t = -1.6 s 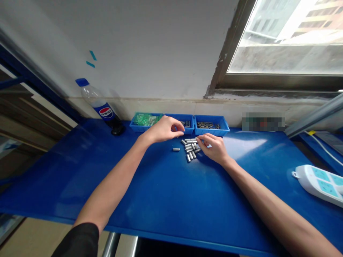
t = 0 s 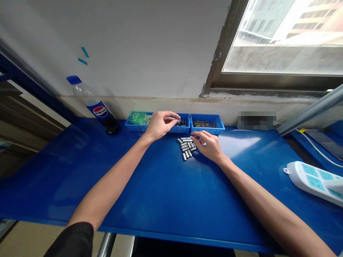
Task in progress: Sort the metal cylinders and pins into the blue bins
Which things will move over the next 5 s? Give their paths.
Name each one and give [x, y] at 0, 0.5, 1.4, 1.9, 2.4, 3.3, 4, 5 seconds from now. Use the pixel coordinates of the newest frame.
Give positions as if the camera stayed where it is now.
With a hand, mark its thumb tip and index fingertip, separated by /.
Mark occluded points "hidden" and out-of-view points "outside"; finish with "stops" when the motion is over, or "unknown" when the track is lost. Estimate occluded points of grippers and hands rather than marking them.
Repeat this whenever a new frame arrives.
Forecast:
small metal cylinder: [180, 141] [180, 141] [191, 138] [183, 121] hidden hidden hidden hidden
small metal cylinder: [184, 138] [184, 138] [184, 138] [184, 138] [184, 140] [193, 135] [179, 118] hidden
left hand: [180, 121]/[180, 120] [176, 143]/[181, 143] [190, 138]/[190, 138] [183, 123]/[184, 121] [181, 142]/[187, 141] [193, 137]/[191, 134] [179, 120]/[180, 119] [184, 140]/[188, 138]
right hand: [193, 139]/[191, 136] [195, 138]/[192, 138] [192, 141]/[189, 139] [192, 140]/[190, 140] [193, 140]/[190, 140] [195, 139]/[193, 135] [197, 134]/[196, 137] [198, 133]/[197, 139]

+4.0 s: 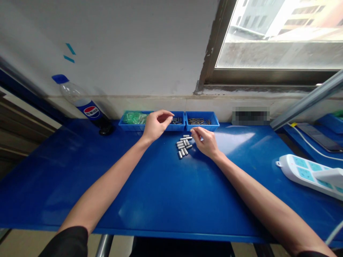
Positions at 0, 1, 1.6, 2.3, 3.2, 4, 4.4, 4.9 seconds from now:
small metal cylinder: [183, 139] [183, 139] [178, 133] [176, 128] hidden hidden hidden hidden
small metal cylinder: [186, 136] [188, 137] [184, 139] [186, 136] [180, 119] hidden hidden hidden
small metal cylinder: hidden hidden hidden hidden [182, 139] [180, 139] [182, 135] [182, 129]
left hand: [173, 118]/[174, 117] [179, 138]/[184, 136] [178, 132]/[178, 131] [176, 128]/[177, 128] [173, 139]/[186, 136] [179, 141]/[184, 138] [183, 136]/[183, 136] [181, 130]/[181, 127]
right hand: [192, 132]/[191, 135] [193, 131]/[193, 136] [187, 138]/[185, 136] [187, 136]/[183, 133] [189, 131]/[188, 118] [194, 135]/[191, 132] [196, 126]/[195, 139] [192, 131]/[189, 139]

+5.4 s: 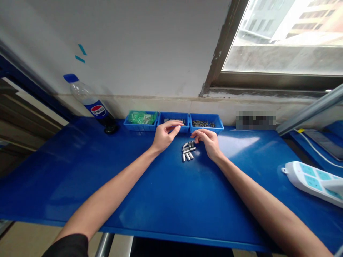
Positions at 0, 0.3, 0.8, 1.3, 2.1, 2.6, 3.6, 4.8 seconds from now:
small metal cylinder: [185, 145] [187, 145] [181, 142] [190, 135] hidden hidden hidden hidden
small metal cylinder: [190, 145] [190, 145] [190, 145] [190, 145] [190, 145] [184, 141] [178, 119] hidden
small metal cylinder: [192, 144] [192, 144] [192, 144] [192, 144] [192, 144] [192, 144] [192, 144] [188, 137]
left hand: [182, 127]/[184, 126] [184, 148]/[194, 150] [181, 145]/[184, 144] [188, 139]/[191, 133] [181, 139]/[192, 139] [183, 141]/[188, 143] [179, 124]/[180, 120] [190, 138]/[189, 135]

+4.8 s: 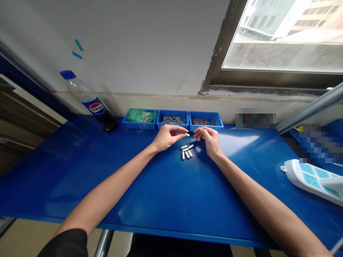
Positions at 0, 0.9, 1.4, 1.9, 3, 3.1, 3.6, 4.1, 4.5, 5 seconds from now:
small metal cylinder: [184, 147] [184, 147] [181, 140] [183, 134] hidden hidden hidden hidden hidden hidden
small metal cylinder: [191, 146] [191, 146] [191, 146] [191, 146] [190, 145] [186, 143] [186, 136] [185, 138] hidden hidden
left hand: [189, 136]/[188, 133] [185, 138]/[189, 137] [182, 139]/[188, 138] [188, 130]/[184, 131] [182, 146]/[195, 147] [181, 143]/[191, 143] [186, 138]/[189, 134] [191, 134]/[186, 137] [177, 120]/[177, 116] [186, 149]/[190, 145]

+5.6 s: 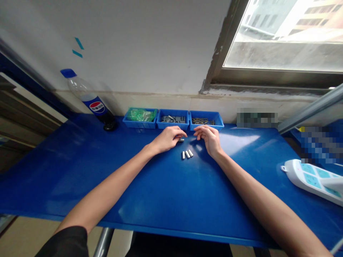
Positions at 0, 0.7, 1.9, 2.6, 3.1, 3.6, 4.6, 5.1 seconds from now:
small metal cylinder: [182, 140] [187, 132] hidden hidden hidden hidden hidden hidden
small metal cylinder: [183, 155] [183, 155] hidden [176, 137] [184, 134] [182, 127] hidden hidden
small metal cylinder: [188, 154] [188, 154] [185, 148] [179, 137] [179, 137] [179, 137] [185, 132] [185, 130]
small metal cylinder: [191, 153] [191, 153] [189, 151] [184, 140] stops
left hand: [181, 137]/[188, 138] [188, 134]/[187, 132] [186, 151]/[191, 150] [179, 139]/[187, 136] [187, 130]/[184, 128] [182, 125]/[179, 124] [186, 128]/[185, 128] [185, 131]/[184, 129]
right hand: [200, 128]/[195, 130] [188, 136]/[187, 134] [196, 130]/[192, 130] [195, 130]/[192, 131] [187, 139]/[186, 133] [187, 135]/[187, 133] stops

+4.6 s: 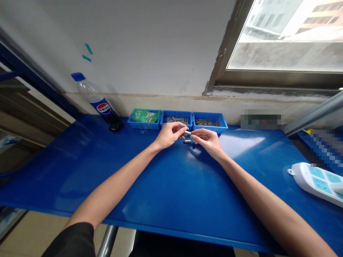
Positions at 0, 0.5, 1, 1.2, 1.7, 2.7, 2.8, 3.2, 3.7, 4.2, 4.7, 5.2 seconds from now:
blue bin of metal cylinders: [177, 119] [177, 119] [177, 119] [177, 119] [177, 119] [177, 119] [177, 119] [177, 119] [177, 119] [177, 121] [176, 123] [176, 127]
small metal cylinder: [188, 141] [188, 141] [188, 141] [188, 141] [189, 136] [185, 127] hidden hidden hidden hidden hidden hidden
left hand: [189, 129]/[188, 130] [189, 132]/[187, 130] [186, 131]/[186, 131] [189, 147]/[192, 143] [190, 134]/[190, 135] [183, 128]/[185, 128] [182, 132]/[185, 132] [182, 138]/[182, 139] [182, 138]/[182, 138] [172, 129]/[180, 122] [173, 131]/[178, 134] [176, 139]/[178, 139]
right hand: [191, 137]/[191, 134] [191, 137]/[191, 134] [193, 133]/[192, 134] [197, 130]/[195, 132] [197, 130]/[194, 132] [198, 130]/[194, 133] [197, 130]/[195, 132] [191, 140]/[189, 141] [190, 142]/[187, 142] [192, 143]/[189, 143] [190, 135]/[191, 138] [190, 135]/[192, 135]

